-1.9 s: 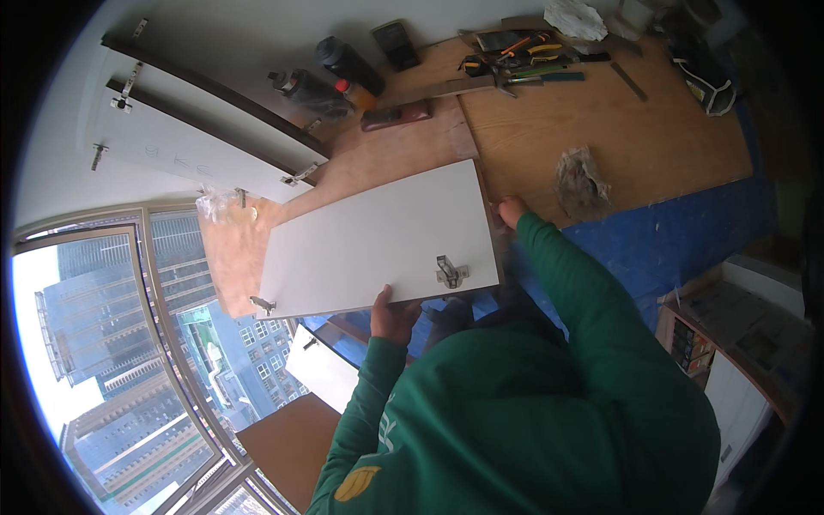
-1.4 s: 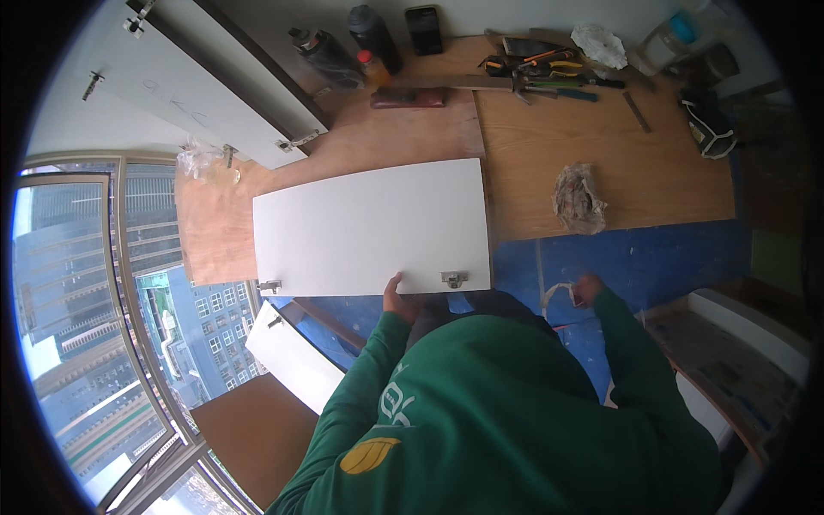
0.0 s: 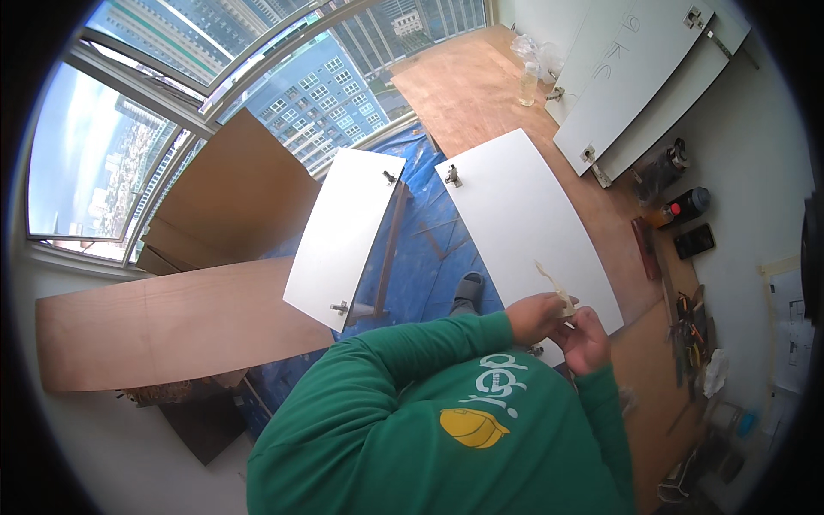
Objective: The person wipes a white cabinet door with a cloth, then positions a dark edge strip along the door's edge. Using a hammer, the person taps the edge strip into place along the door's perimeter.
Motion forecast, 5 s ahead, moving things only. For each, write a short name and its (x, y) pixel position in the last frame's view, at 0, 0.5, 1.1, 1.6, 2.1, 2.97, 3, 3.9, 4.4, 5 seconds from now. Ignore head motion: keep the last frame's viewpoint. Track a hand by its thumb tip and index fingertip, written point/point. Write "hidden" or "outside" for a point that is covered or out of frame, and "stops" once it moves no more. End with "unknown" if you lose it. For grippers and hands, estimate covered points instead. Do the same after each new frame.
strip of beige masking tape: (556, 288) (550, 299) (561, 311) (563, 310) (556, 315) (566, 321) (566, 321) hidden hidden hidden
left hand: (562, 321)/(576, 305) (556, 318)/(536, 326) (561, 306)/(553, 300) (562, 304)/(562, 304) (556, 290)/(553, 311) (562, 307)/(566, 328) (562, 306)/(566, 327) (450, 281)/(437, 281) (417, 295)/(410, 301) (422, 309)/(416, 309)
right hand: (582, 313)/(576, 316) (586, 316)/(582, 321) (574, 312)/(569, 313) (583, 311)/(577, 309) (564, 317)/(565, 320) (557, 329)/(563, 323) (556, 330)/(562, 322) (563, 374)/(566, 384) (556, 409)/(556, 417) (553, 406)/(552, 413)

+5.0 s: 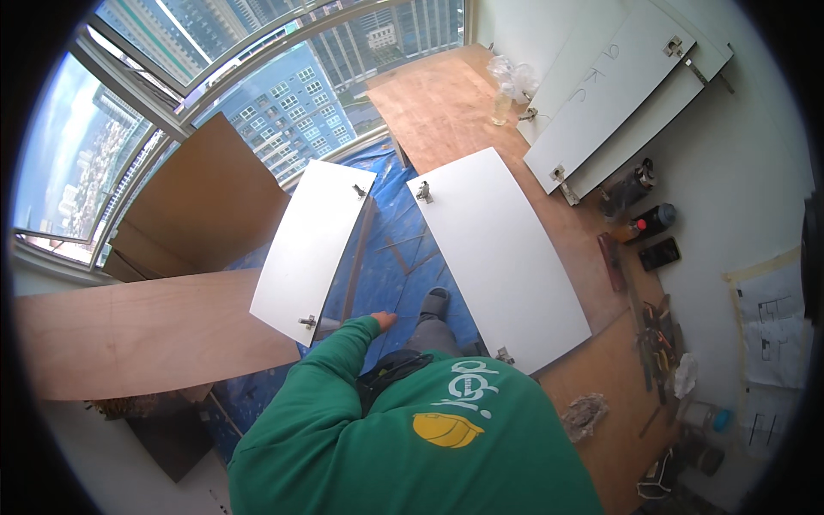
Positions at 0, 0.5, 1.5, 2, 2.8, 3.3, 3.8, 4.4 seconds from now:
white cabinet door with two hinges: (500, 251) (500, 251) (500, 251) (500, 251) (497, 271) (501, 270) (499, 277) (492, 291)
left hand: (394, 321)/(388, 322) (388, 338)/(381, 335) (399, 265)/(393, 272) (391, 296)/(386, 291) (432, 186)/(430, 176) (447, 169)/(439, 162) (418, 205)/(421, 217) (424, 217)/(435, 213)
right hand: (526, 416)/(526, 423) (527, 418)/(527, 423) (511, 433)/(512, 432) (479, 434)/(486, 432) (531, 380)/(513, 384) (548, 381)/(525, 381) (525, 379)/(517, 383) (496, 404)/(500, 399)

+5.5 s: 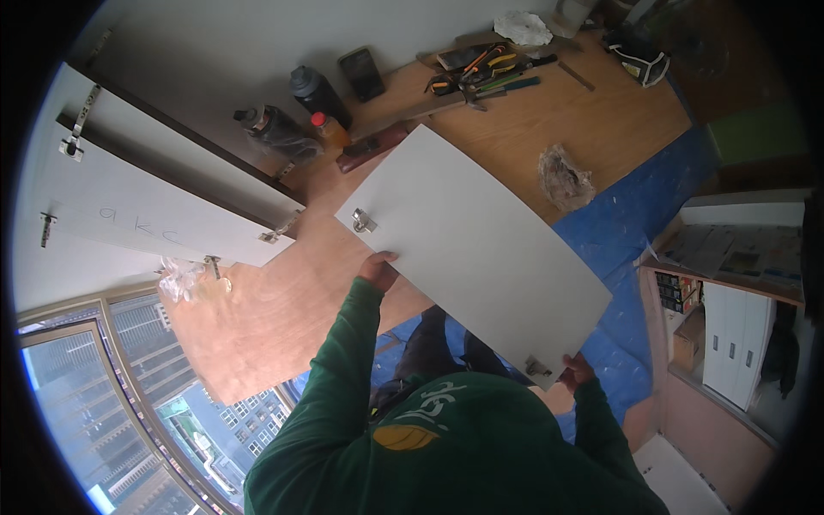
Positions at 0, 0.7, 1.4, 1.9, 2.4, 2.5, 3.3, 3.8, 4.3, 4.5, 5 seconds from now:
white cabinet door with two hinges: (470, 247) (468, 251) (463, 255) (462, 260) (467, 268) (468, 267) (464, 249) (469, 254) (474, 260) (477, 270) (457, 289)
reddish-brown wooden hand plane: (372, 147) (372, 147) (380, 141) (385, 134) (504, 132) stops
left hand: (393, 256)/(401, 239) (382, 249)/(372, 267) (373, 152)/(367, 139) (378, 147)/(375, 128) (496, 135)/(503, 127) (499, 133)/(508, 124) (358, 200)/(344, 205) (359, 226)/(350, 230) (354, 232)/(344, 230) (341, 251)/(336, 252) (318, 357)/(316, 357)
right hand: (566, 355)/(562, 345) (547, 354)/(539, 355) (545, 353)/(536, 355) (542, 353)/(534, 357) (543, 356)/(535, 360) (543, 355)/(535, 359) (551, 352)/(544, 353) (560, 344)/(551, 341) (579, 336)/(567, 333) (592, 333)/(580, 332) (581, 271)/(578, 291)

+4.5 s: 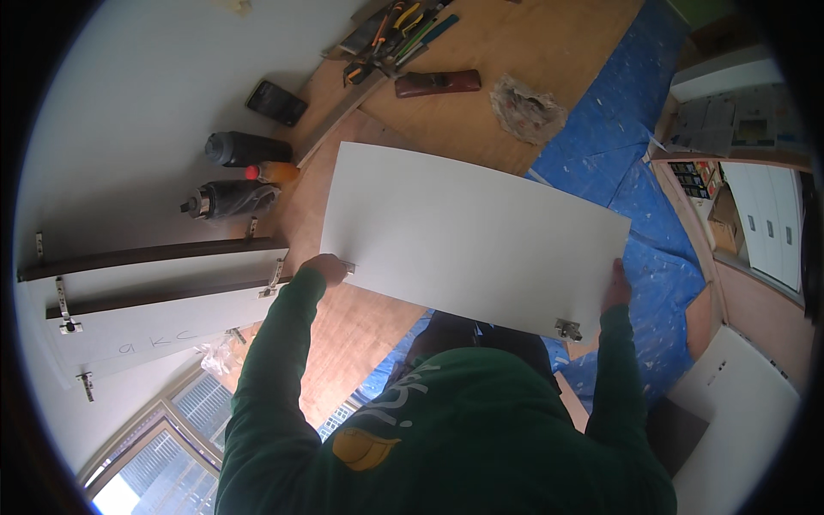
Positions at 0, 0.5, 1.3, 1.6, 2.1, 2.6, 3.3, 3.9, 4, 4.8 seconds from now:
white cabinet door with two hinges: (474, 238) (459, 267) (410, 258) (407, 256) (405, 255) (397, 255) (379, 266) stops
left hand: (338, 272)/(335, 274) (361, 373)/(360, 372) (372, 390)/(377, 392) (374, 389)/(381, 388) (373, 373)/(376, 385) (357, 365)/(363, 377) (497, 408)/(492, 405) (498, 411)/(498, 409) (491, 413)/(491, 410) (420, 455)/(428, 431)
right hand: (619, 260)/(607, 261) (583, 202)/(588, 223) (462, 156)/(485, 166) (458, 157)/(482, 156) (520, 150)/(529, 152) (601, 281)/(606, 282) (554, 201)/(564, 203) (518, 243)/(529, 240) (512, 252)/(522, 249) (477, 312)/(485, 304)

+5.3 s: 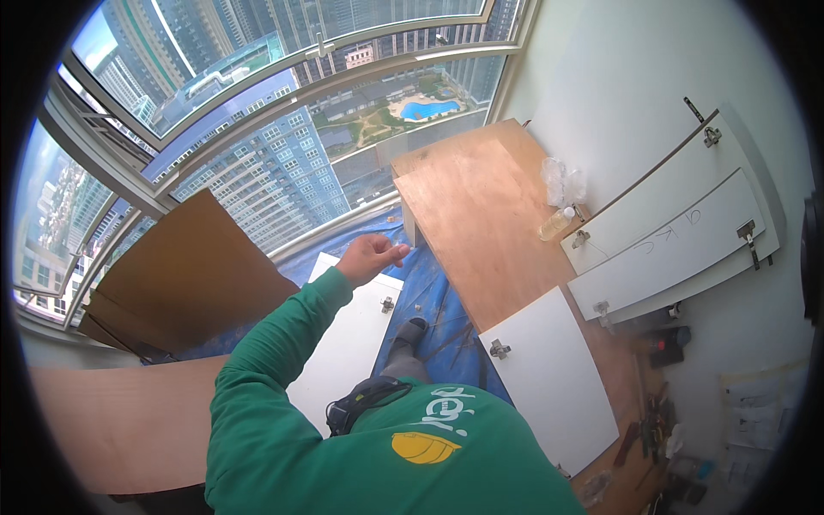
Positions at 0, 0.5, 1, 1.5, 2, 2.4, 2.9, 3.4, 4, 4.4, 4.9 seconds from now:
dark brown edge strip: hidden hidden hidden hidden (497, 134) (568, 237) (528, 205) (477, 225) (485, 243) (456, 233) (468, 268)
left hand: (406, 248)/(393, 263) (332, 96)/(325, 94) (332, 92)/(329, 92) (329, 79)/(325, 81) (437, 172)/(444, 163) (481, 277)/(504, 256) (468, 225)/(457, 252) (482, 192)/(493, 206) (451, 224)/(454, 235) (471, 239)/(476, 225) (440, 260)/(436, 245)
right hand: (508, 425)/(508, 428) (512, 421)/(512, 425) (496, 450)/(497, 453) (506, 424)/(505, 430) (508, 318)/(508, 321) (618, 206)/(599, 203) (531, 201)/(511, 226) (465, 253)/(473, 260) (474, 264)/(478, 269) (466, 257)/(466, 266) (492, 287)/(497, 303)

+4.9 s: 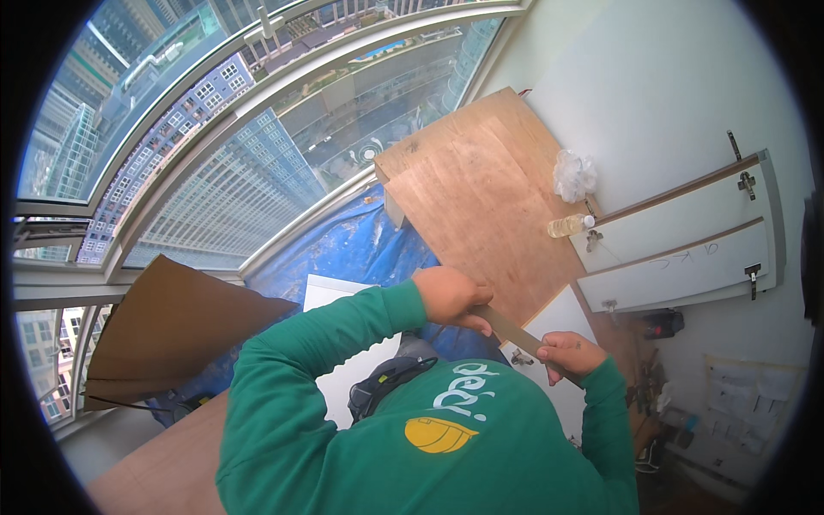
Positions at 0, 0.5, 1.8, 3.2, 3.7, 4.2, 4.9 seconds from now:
dark brown edge strip: (512, 333) (456, 239) (530, 298) (577, 329) (583, 450) (546, 485) (576, 463)
left hand: (485, 335)/(472, 307) (434, 250)/(419, 247) (546, 296)/(557, 291) (597, 289)/(610, 295) (617, 439)/(623, 422) (571, 431)/(555, 436) (554, 425)/(542, 426)
right hand: (537, 351)/(541, 361) (585, 345)/(587, 350) (531, 321)/(542, 311) (546, 418)/(543, 417) (556, 460)/(561, 454) (543, 481)/(540, 480) (585, 449)/(581, 448)

